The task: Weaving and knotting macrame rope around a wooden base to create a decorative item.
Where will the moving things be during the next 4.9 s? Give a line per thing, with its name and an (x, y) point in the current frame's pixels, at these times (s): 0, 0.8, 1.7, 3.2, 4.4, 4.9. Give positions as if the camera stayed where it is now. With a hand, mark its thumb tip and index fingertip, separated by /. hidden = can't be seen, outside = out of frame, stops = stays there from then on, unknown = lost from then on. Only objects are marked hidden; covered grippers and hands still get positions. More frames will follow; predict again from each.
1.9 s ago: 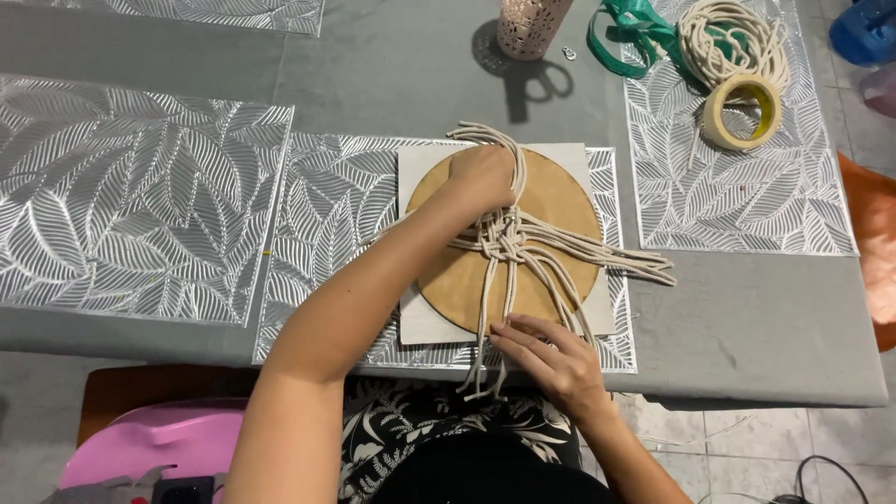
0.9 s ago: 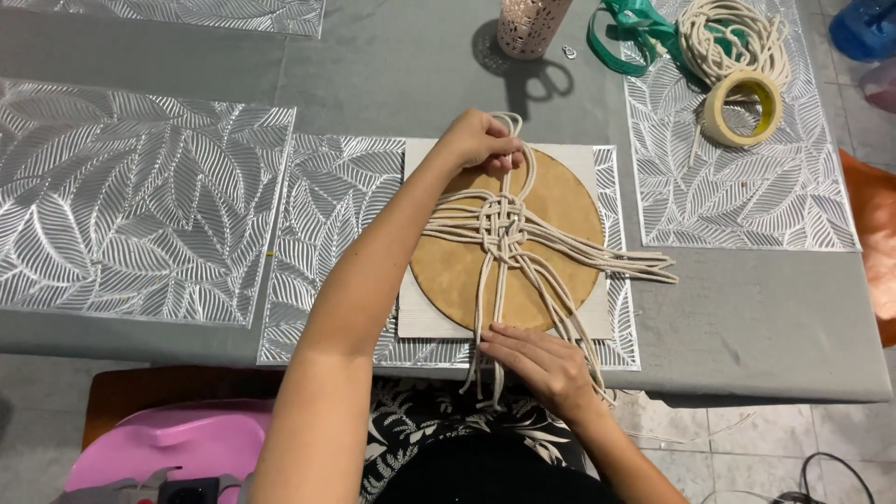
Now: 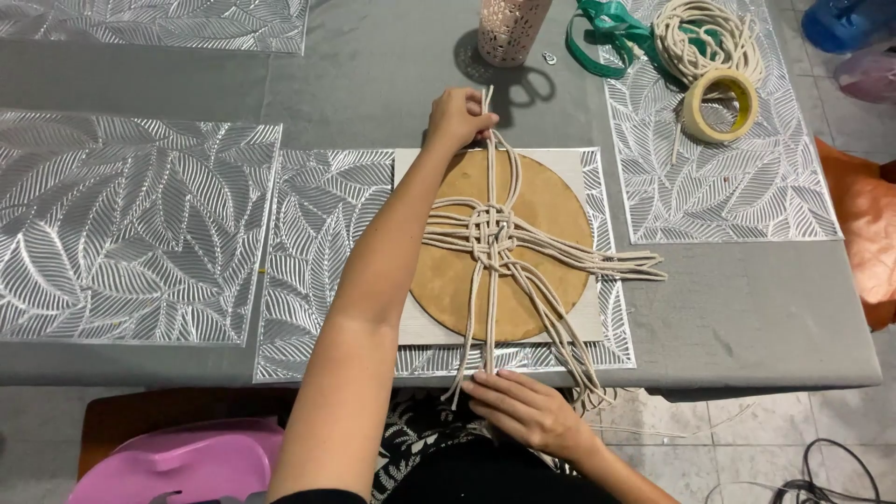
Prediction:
left hand: (497, 119)/(491, 110) (468, 204)/(460, 198) (485, 129)/(480, 131) (511, 168)/(499, 177) (463, 217)/(457, 208) (467, 219)/(457, 210)
right hand: (484, 414)/(470, 402) (474, 346)/(456, 334) (473, 341)/(460, 343) (533, 350)/(534, 335) (554, 229)/(553, 216) (520, 228)/(526, 219)

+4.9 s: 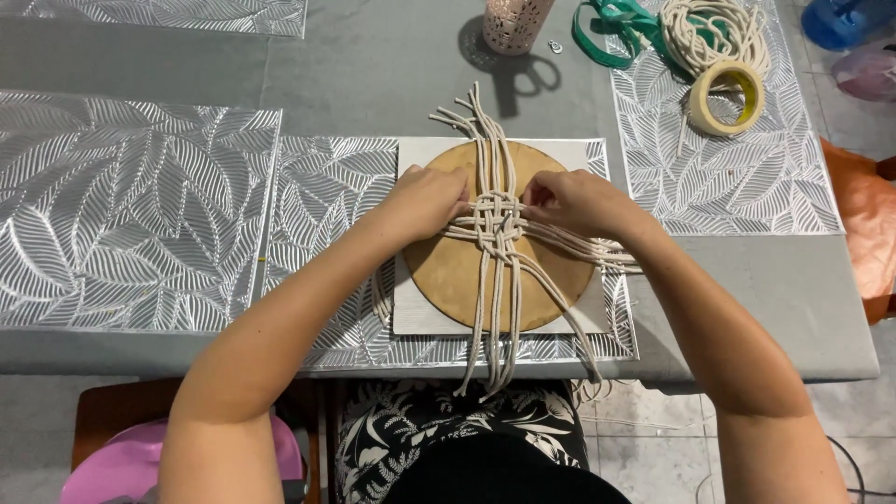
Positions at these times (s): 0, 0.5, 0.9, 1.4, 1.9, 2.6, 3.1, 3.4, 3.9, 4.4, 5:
left hand: (470, 209)/(459, 200) (398, 188)/(386, 213) (348, 182)/(339, 184) (461, 230)/(447, 223) (390, 199)/(377, 234) (445, 240)/(434, 230) (446, 229)/(440, 229) (446, 247)/(425, 227) (399, 237)/(388, 224) (509, 349)/(532, 285) (498, 355)/(528, 289)
right hand: (524, 219)/(530, 210) (600, 194)/(584, 203) (656, 187)/(653, 182) (535, 234)/(544, 229) (600, 206)/(595, 203) (555, 258)/(563, 240) (563, 236)/(566, 228) (585, 236)/(574, 232) (617, 225)/(599, 217) (530, 274)/(540, 265) (527, 230)/(529, 224)

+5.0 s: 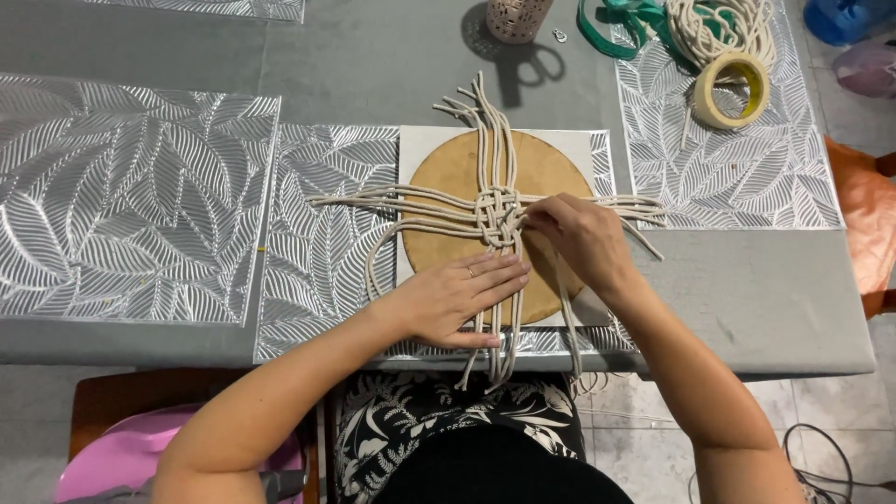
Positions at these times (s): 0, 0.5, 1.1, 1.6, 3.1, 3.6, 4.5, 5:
left hand: (500, 346)/(530, 280) (508, 342)/(533, 277) (480, 226)/(481, 208) (499, 148)/(501, 139) (455, 199)/(443, 184) (461, 199)/(431, 200) (461, 248)/(465, 200) (471, 256)/(468, 200)
right hand: (530, 221)/(532, 215) (527, 234)/(529, 219) (530, 214)/(522, 203) (513, 174)/(500, 173) (497, 207)/(480, 214) (492, 204)/(473, 209) (490, 234)/(480, 236) (497, 217)/(494, 217)

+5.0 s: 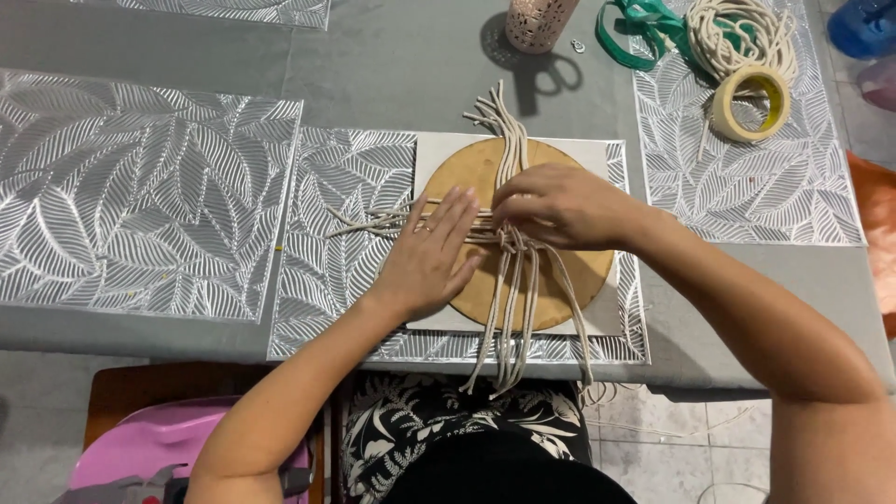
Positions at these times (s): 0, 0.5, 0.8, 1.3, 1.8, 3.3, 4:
left hand: (483, 261)/(482, 206) (521, 373)/(553, 301) (518, 377)/(553, 303) (522, 362)/(553, 290) (509, 351)/(547, 281) (523, 241)/(530, 228) (535, 205)/(532, 213)
right hand: (510, 223)/(507, 224) (510, 250)/(520, 244) (509, 239)/(519, 239) (563, 253)/(575, 247) (552, 233)/(562, 229) (573, 229)/(558, 227) (572, 234)/(558, 230)

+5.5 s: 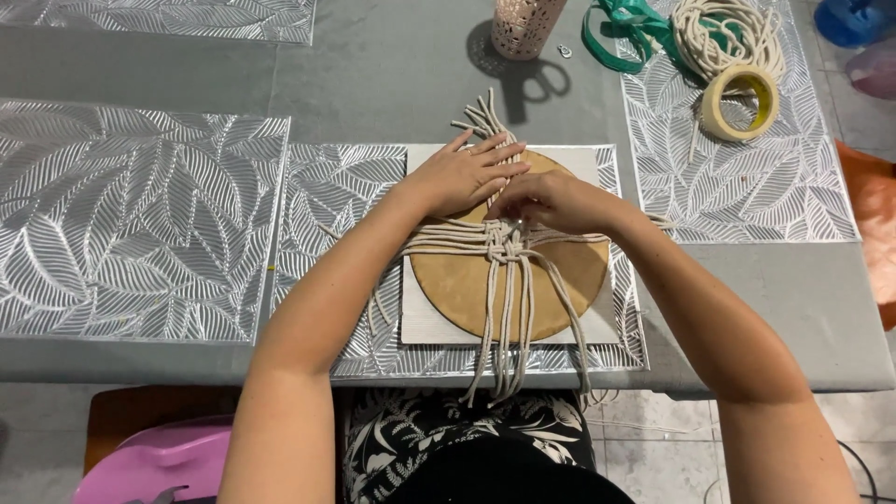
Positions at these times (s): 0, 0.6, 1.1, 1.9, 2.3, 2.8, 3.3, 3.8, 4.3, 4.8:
left hand: (504, 183)/(530, 169) (516, 204)/(508, 186) (517, 199)/(510, 183) (516, 227)/(527, 234) (508, 236)/(529, 251) (501, 225)/(538, 207) (509, 351)/(539, 304) (508, 364)/(531, 309) (508, 369)/(529, 313) (459, 246)/(462, 239)
right hand: (523, 216)/(494, 220) (532, 235)/(533, 219) (539, 229)/(526, 224) (570, 234)/(556, 231) (559, 237)/(550, 237) (561, 240)/(556, 238) (520, 245)/(523, 246) (508, 247)/(508, 247) (494, 246)/(500, 250) (486, 234)/(475, 238)

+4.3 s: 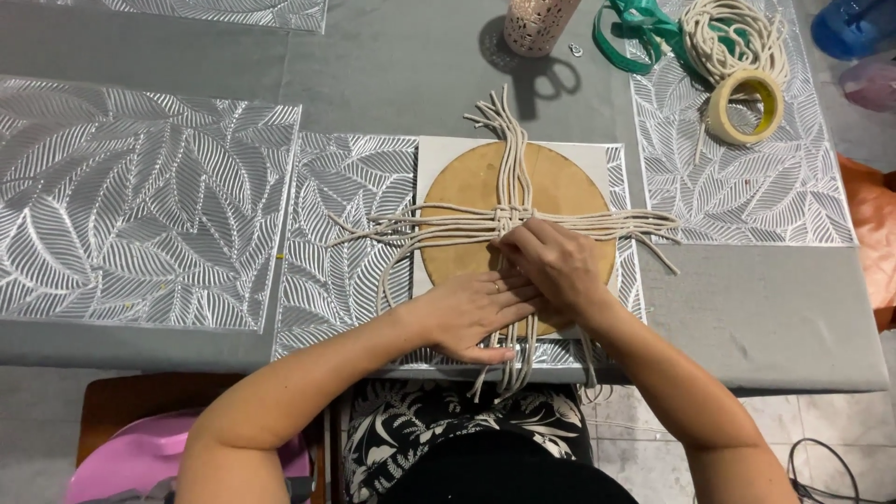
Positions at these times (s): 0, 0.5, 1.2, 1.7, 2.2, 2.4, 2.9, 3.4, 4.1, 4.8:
left hand: (519, 363)/(539, 308) (469, 241)/(472, 233) (522, 290)/(495, 269) (495, 254)/(506, 231) (508, 297)/(529, 252) (517, 315)/(538, 269) (530, 327)/(554, 271) (533, 338)/(550, 273) (547, 335)/(552, 267) (560, 235)/(559, 244)
right hand: (504, 241)/(510, 245) (500, 229)/(487, 232) (554, 189)/(544, 184) (548, 240)/(533, 234) (547, 271)/(527, 255) (566, 281)/(576, 265) (572, 260)/(570, 257) (565, 225)/(564, 220) (591, 258)/(598, 260) (600, 233)/(599, 233)

